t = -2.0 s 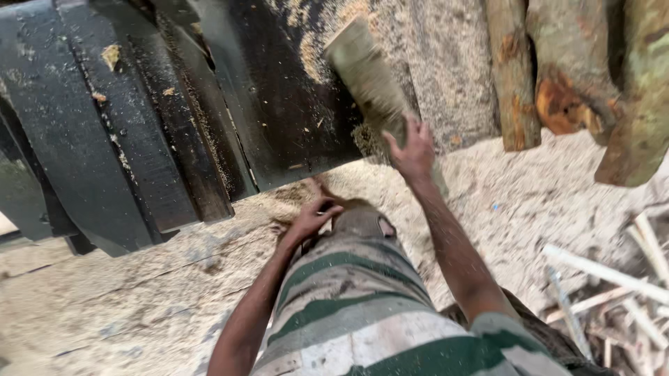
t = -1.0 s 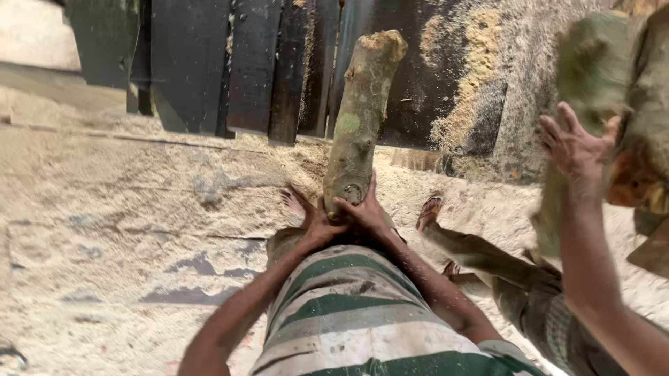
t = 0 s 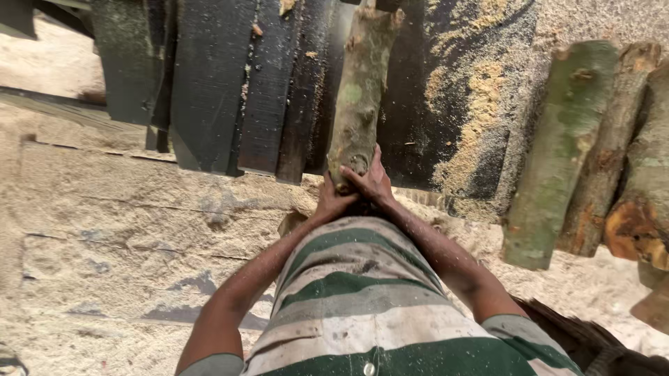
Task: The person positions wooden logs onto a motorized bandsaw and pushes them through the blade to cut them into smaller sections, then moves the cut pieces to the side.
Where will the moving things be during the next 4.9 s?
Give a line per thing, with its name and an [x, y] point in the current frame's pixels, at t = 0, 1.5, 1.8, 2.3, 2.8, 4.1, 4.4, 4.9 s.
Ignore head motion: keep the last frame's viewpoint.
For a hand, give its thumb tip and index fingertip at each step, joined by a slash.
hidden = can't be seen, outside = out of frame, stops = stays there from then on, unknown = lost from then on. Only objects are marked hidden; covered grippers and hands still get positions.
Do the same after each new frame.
short knotty log with greenish bark: [362, 98] [375, 31] [376, 44] [381, 45] hidden [351, 141] [326, 174] [336, 155]
left hand: [361, 195]/[333, 170] [384, 88]/[350, 86] [388, 83]/[354, 82] [359, 195]/[333, 167] [354, 201]/[331, 176] [326, 252]/[323, 201] [311, 266]/[294, 230] [325, 242]/[301, 207]
right hand: [346, 172]/[379, 145] [390, 72]/[391, 71] [396, 71]/[396, 70] [404, 44]/[405, 46] [392, 80]/[405, 57] [318, 219]/[365, 198] [310, 240]/[342, 217] [323, 217]/[351, 199]

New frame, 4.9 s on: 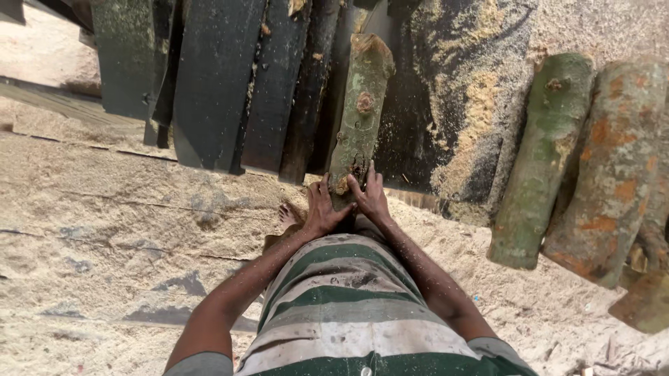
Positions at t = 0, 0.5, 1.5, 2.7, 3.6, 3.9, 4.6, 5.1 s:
short knotty log with greenish bark: [361, 117] [363, 77] [361, 45] hidden [395, 80] [328, 115] [332, 51] [328, 67]
left hand: [354, 207]/[327, 174] [361, 170]/[331, 137] [330, 129]/[335, 90] [299, 192]/[295, 188] [293, 217]/[288, 201] [309, 226]/[295, 197] [307, 150]/[309, 124] [311, 153]/[306, 131]
right hand: [352, 180]/[376, 164] [358, 136]/[380, 123] [370, 85]/[373, 84] outside [382, 87]/[423, 65] [326, 140]/[368, 121] [322, 68]/[365, 64] [341, 132]/[339, 128]

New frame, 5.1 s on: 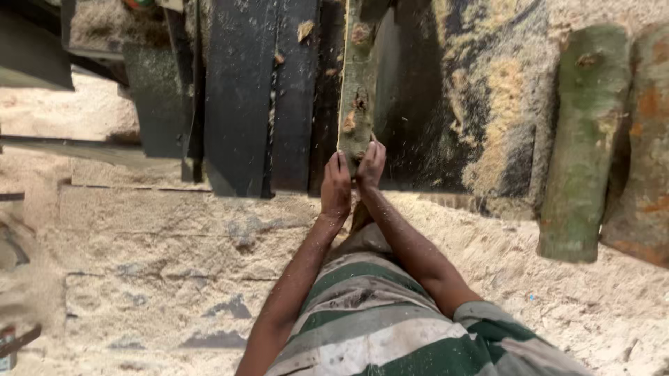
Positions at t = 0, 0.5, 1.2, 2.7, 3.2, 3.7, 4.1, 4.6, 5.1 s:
short knotty log with greenish bark: [359, 84] [370, 32] outside hidden hidden hidden hidden hidden hidden
dark oil brush: hidden hidden hidden outside [308, 64] [527, 57] [557, 76] [450, 90] [385, 121]
left hand: [346, 170]/[339, 148] [353, 93]/[346, 63] [314, 231]/[316, 223] [200, 247]/[204, 257] [230, 246]/[230, 244] [241, 220]/[235, 223] [279, 220]/[274, 218] [245, 221]/[247, 222] [255, 217]/[257, 218]
right hand: [374, 144]/[371, 140] [396, 63]/[386, 65] [391, 163]/[399, 133] outside [305, 92]/[309, 72] [493, 87]/[484, 88] [505, 107]/[495, 101] [442, 114]/[432, 121] [388, 147]/[377, 155]

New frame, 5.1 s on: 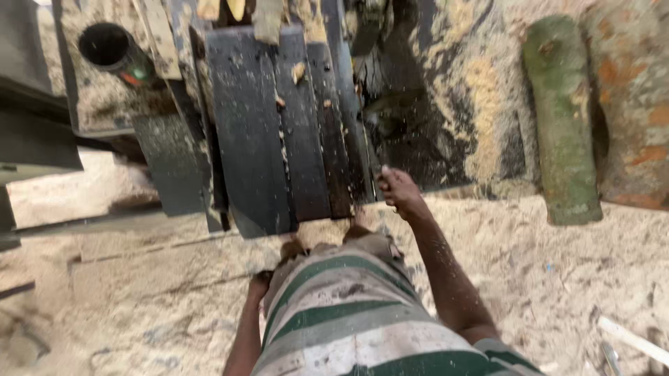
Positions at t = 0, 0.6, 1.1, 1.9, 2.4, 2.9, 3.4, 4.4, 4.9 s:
dark oil brush: [376, 146] [390, 23] [380, 14] [121, 28] [121, 54] [147, 159] [156, 110] outside [379, 36]
left hand: [276, 262]/[278, 263] [268, 252]/[262, 255] [260, 277]/[259, 282] [214, 307]/[221, 308] [214, 305]/[222, 313] [225, 275]/[230, 279] [237, 288]/[241, 296] [255, 265]/[251, 267] [257, 275]/[253, 278]
right hand: [385, 169]/[377, 179] [405, 55]/[396, 55] [400, 46]/[391, 51] [141, 30]/[149, 27] [141, 63]/[143, 72] [175, 139]/[182, 142] [202, 116]/[205, 122] [351, 23]/[335, 16] [393, 67]/[395, 81]

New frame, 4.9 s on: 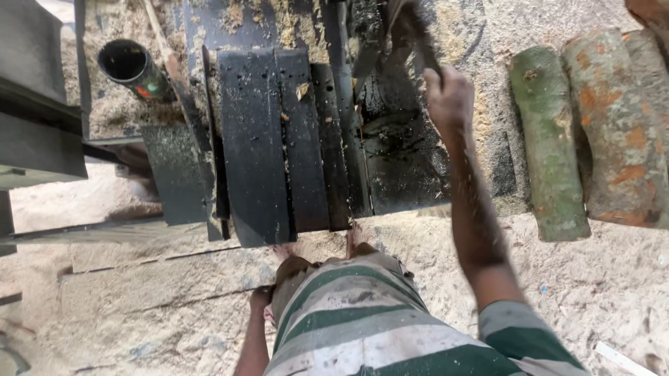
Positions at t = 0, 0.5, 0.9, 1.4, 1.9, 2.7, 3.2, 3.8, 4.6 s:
dark oil brush: [421, 44] [508, 71] [411, 83] [380, 175] [300, 149] [109, 60] [96, 47] stops
left hand: [280, 273]/[275, 277] [274, 272]/[274, 274] [276, 275]/[275, 278] [258, 289]/[251, 292] [244, 295]/[247, 299] [251, 318]/[257, 321] [269, 277]/[273, 284] [314, 248]/[309, 251] [461, 183]/[457, 158]
right hand: [431, 71]/[430, 84] [458, 92]/[462, 86] [406, 97]/[402, 113] [399, 192]/[399, 208] [332, 173]/[329, 191] [144, 50]/[132, 79] [390, 185]/[384, 192] [498, 109]/[519, 83] [570, 164]/[600, 153]

